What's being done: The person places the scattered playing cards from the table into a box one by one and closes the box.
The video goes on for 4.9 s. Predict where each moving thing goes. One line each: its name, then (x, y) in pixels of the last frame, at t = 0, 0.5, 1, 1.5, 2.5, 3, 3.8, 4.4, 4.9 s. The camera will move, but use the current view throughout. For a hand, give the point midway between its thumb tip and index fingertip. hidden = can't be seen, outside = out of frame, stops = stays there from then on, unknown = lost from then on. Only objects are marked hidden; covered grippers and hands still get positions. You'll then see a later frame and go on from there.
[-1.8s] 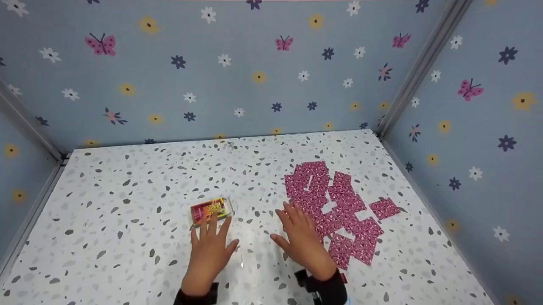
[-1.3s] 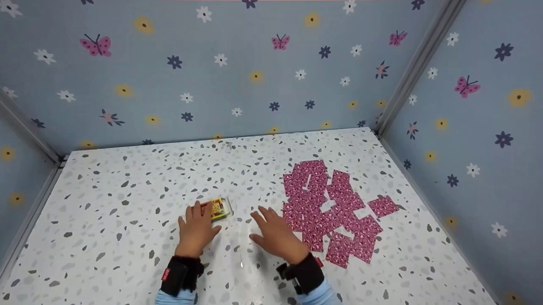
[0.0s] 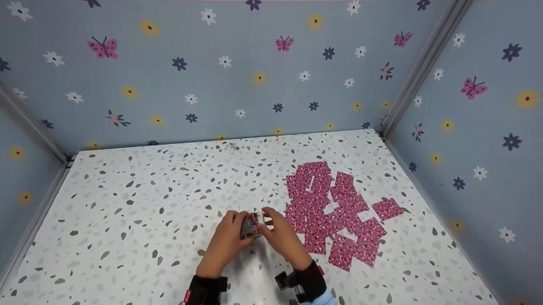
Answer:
pink patterned playing card: (320, 219) (320, 219) (320, 219) (320, 219) (320, 219) (320, 219) (319, 215) (319, 209) (310, 203)
right hand: (254, 213) (261, 212) (261, 213) (258, 214) (288, 204) (314, 214) (315, 217) (317, 208) (308, 198)

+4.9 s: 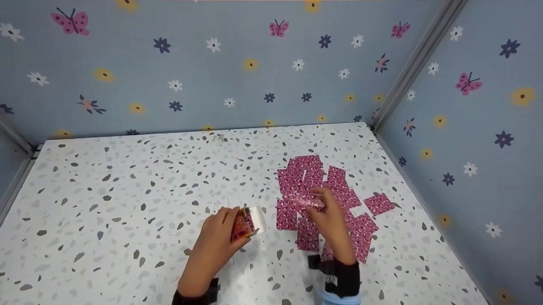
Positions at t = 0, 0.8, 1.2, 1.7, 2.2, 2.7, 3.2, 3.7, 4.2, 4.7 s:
pink patterned playing card: (305, 200) (274, 220) (272, 223) (272, 222) (265, 223) (262, 225) (260, 225) hidden hidden hidden
left hand: (239, 219) (243, 221) (244, 220) (250, 221) stops
right hand: (302, 195) (277, 210) (275, 212) (273, 210) (265, 212) (261, 213) (268, 214) (271, 213) (293, 214) (300, 222)

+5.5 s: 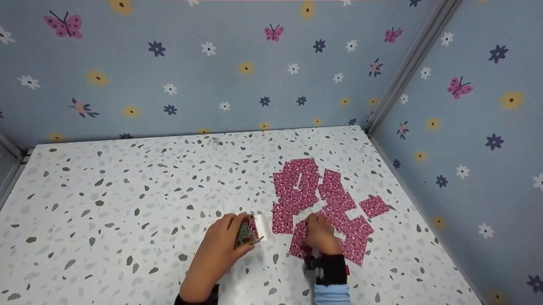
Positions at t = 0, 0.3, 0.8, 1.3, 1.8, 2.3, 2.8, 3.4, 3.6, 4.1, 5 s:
pink patterned playing card: (300, 241) (300, 244) (303, 245) (303, 240) (296, 231) (291, 218) (276, 223) (269, 227) (266, 227) (263, 229) (256, 230)
right hand: (298, 230) (298, 232) (308, 232) (303, 220) (296, 214) (295, 206) (280, 211) (267, 215) (267, 213) (263, 215) (255, 219)

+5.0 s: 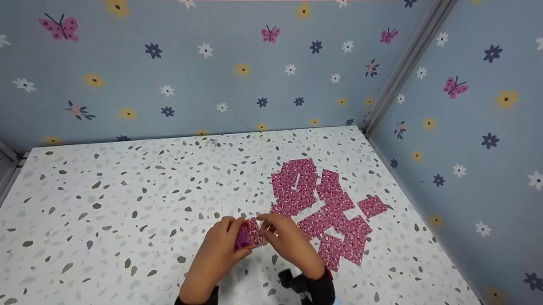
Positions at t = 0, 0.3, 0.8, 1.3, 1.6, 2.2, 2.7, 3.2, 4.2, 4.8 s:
pink patterned playing card: (330, 252) (330, 252) (330, 252) (330, 252) (323, 254) (323, 254) (320, 263) (319, 264) (298, 232) (289, 219)
right hand: (253, 220) (255, 221) (277, 221) (310, 240) (320, 241) (319, 240) (318, 247) (320, 246) (298, 215) (296, 208)

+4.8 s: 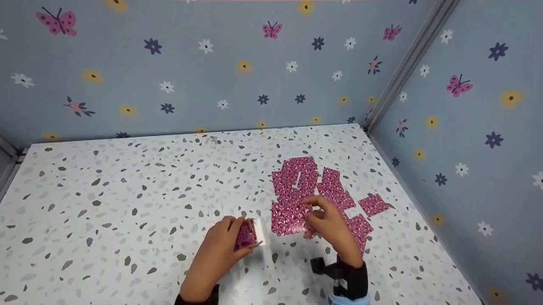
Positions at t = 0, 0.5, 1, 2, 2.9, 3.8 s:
pink patterned playing card: (291, 219) (281, 223) (279, 228) (266, 232) hidden hidden
right hand: (297, 206) (284, 209) (281, 213) (264, 217) (263, 218) (338, 218)

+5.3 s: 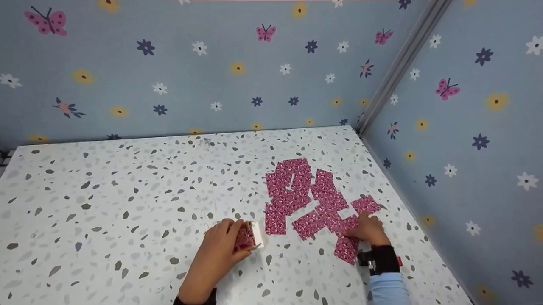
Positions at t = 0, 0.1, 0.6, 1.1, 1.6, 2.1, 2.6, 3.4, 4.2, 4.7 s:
pink patterned playing card: (350, 227) (351, 226) (352, 228) (348, 226) (330, 215) (305, 214) (278, 219) (271, 224) (266, 227) (263, 229)
right hand: (346, 221) (346, 222) (352, 221) (350, 213) (329, 202) (306, 200) (281, 205) (275, 208) (267, 211) (261, 216)

